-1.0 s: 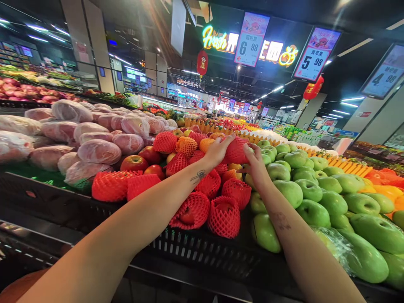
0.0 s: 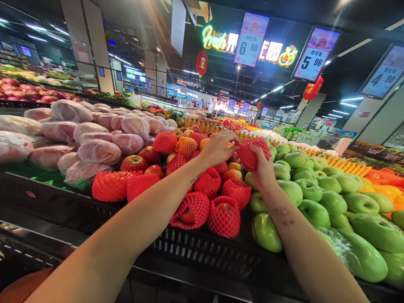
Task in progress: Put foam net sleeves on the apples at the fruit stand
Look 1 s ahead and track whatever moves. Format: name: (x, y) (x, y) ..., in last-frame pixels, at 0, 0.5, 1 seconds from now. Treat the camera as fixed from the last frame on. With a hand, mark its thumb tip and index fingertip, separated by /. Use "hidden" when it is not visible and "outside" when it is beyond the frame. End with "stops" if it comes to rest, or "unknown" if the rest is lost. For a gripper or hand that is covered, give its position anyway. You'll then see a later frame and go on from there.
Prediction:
apple in red foam net: (253, 153) (247, 155) (232, 152)
left hand: (238, 146)/(238, 145) (241, 167)/(252, 140) (237, 161)/(227, 142)
right hand: (250, 145)/(256, 144) (240, 149)/(255, 143) (254, 143)/(267, 135)

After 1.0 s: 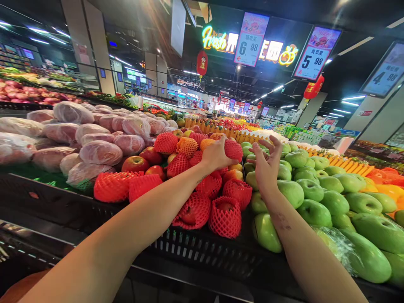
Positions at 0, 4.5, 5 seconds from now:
bunch of orange and red foam nets: hidden outside (133, 236)
left hand: (238, 161)/(228, 142) outside unknown

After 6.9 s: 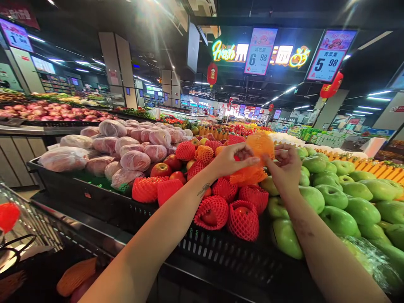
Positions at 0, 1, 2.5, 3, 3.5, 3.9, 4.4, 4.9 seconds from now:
orange foam net sleeve: (260, 146) (262, 145) (275, 155) (275, 156) (270, 160) (259, 166) (269, 164) (265, 163)
red apple: hidden hidden hidden (224, 165) (241, 150) (247, 161) (261, 160) (262, 158)
left hand: (259, 160)/(250, 157) (250, 159)/(247, 160) (211, 194)/(200, 178) (235, 170)/(224, 151) (248, 166)/(236, 135) (257, 176)/(259, 153) (264, 178)/(256, 159) (254, 161)/(248, 161)
right hand: (261, 156)/(273, 153) (274, 151)/(279, 158) (258, 159)/(262, 157) (259, 158)/(263, 156) (266, 151)/(257, 142) (247, 170)/(247, 156) (256, 159)/(262, 150) unknown

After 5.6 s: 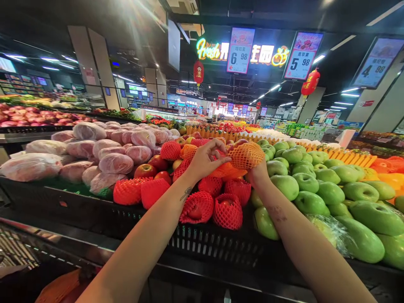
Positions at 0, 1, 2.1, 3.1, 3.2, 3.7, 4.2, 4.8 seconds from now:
orange foam net sleeve: (247, 156) (239, 146) (233, 146) (246, 152) (246, 152) (235, 160) (195, 142) (193, 178)
red apple: (244, 152) (217, 136) (230, 145) (244, 152) (244, 152) (230, 160) (192, 142) (192, 175)
left hand: (235, 161)/(224, 154) (223, 153)/(212, 127) (231, 160)/(220, 136) (227, 151)/(221, 149) (226, 149)/(221, 147) (237, 184)/(238, 140) (200, 155)/(193, 130) (190, 193)/(193, 173)

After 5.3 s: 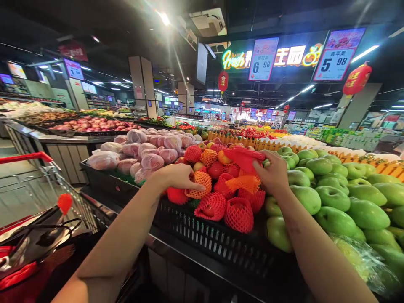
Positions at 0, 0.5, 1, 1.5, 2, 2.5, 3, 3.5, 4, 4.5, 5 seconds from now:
orange foam net sleeve: (199, 184) (195, 177) stops
red foam net sleeve: (244, 157) (257, 152) (256, 154) (254, 156) (256, 156) (268, 157) (263, 153) (267, 153) (257, 159) (247, 153) (240, 156)
yellow-red apple: hidden hidden hidden hidden hidden (229, 140) (241, 148) (248, 151) (247, 154) (237, 142) (230, 142)
left hand: (204, 189)/(187, 188) (185, 178)/(186, 177) (192, 171)/(193, 159) (200, 157)/(207, 153) (191, 150)/(199, 148) (226, 126)/(230, 133) (246, 144)/(248, 151) (250, 150)/(251, 151) (255, 153)/(248, 158) (242, 141)/(239, 144) (223, 131)/(237, 136)
right hand: (255, 160)/(252, 158) (263, 155)/(260, 153) (256, 160)/(260, 153) (252, 162)/(252, 158) (254, 161)/(254, 157) (261, 151)/(269, 165) (251, 155)/(258, 160) (261, 154)/(265, 164) (256, 164)/(261, 167) (248, 162)/(257, 157) (242, 166)/(250, 156)

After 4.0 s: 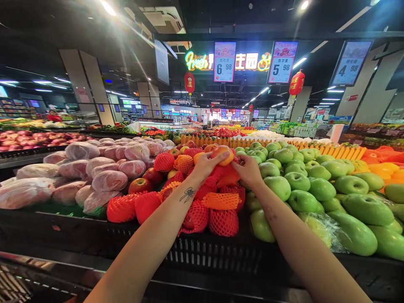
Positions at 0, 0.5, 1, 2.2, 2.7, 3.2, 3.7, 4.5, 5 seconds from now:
red foam net sleeve: (232, 158) (222, 154) (216, 157) (227, 155) (230, 153) (223, 146) (228, 155) (221, 149) (222, 149)
yellow-red apple: (222, 155) (211, 144) (204, 144) (216, 148) (220, 151) (216, 148) (217, 150) (220, 152) (222, 152)
left hand: (229, 153)/(224, 159) (215, 142)/(213, 145) (194, 134)/(211, 137) (223, 151)/(215, 145) (230, 160)/(218, 143) (228, 154)/(213, 141) (227, 154)/(214, 146) (227, 155)/(215, 142) (228, 155)/(220, 144)
right hand: (233, 163)/(238, 166) (225, 163)/(233, 156) (219, 168)/(226, 156) (233, 152)/(239, 149) (234, 150)/(236, 153) (227, 156)/(229, 161) (222, 167)/(230, 141) (232, 153)/(233, 155) (232, 160)/(232, 162)

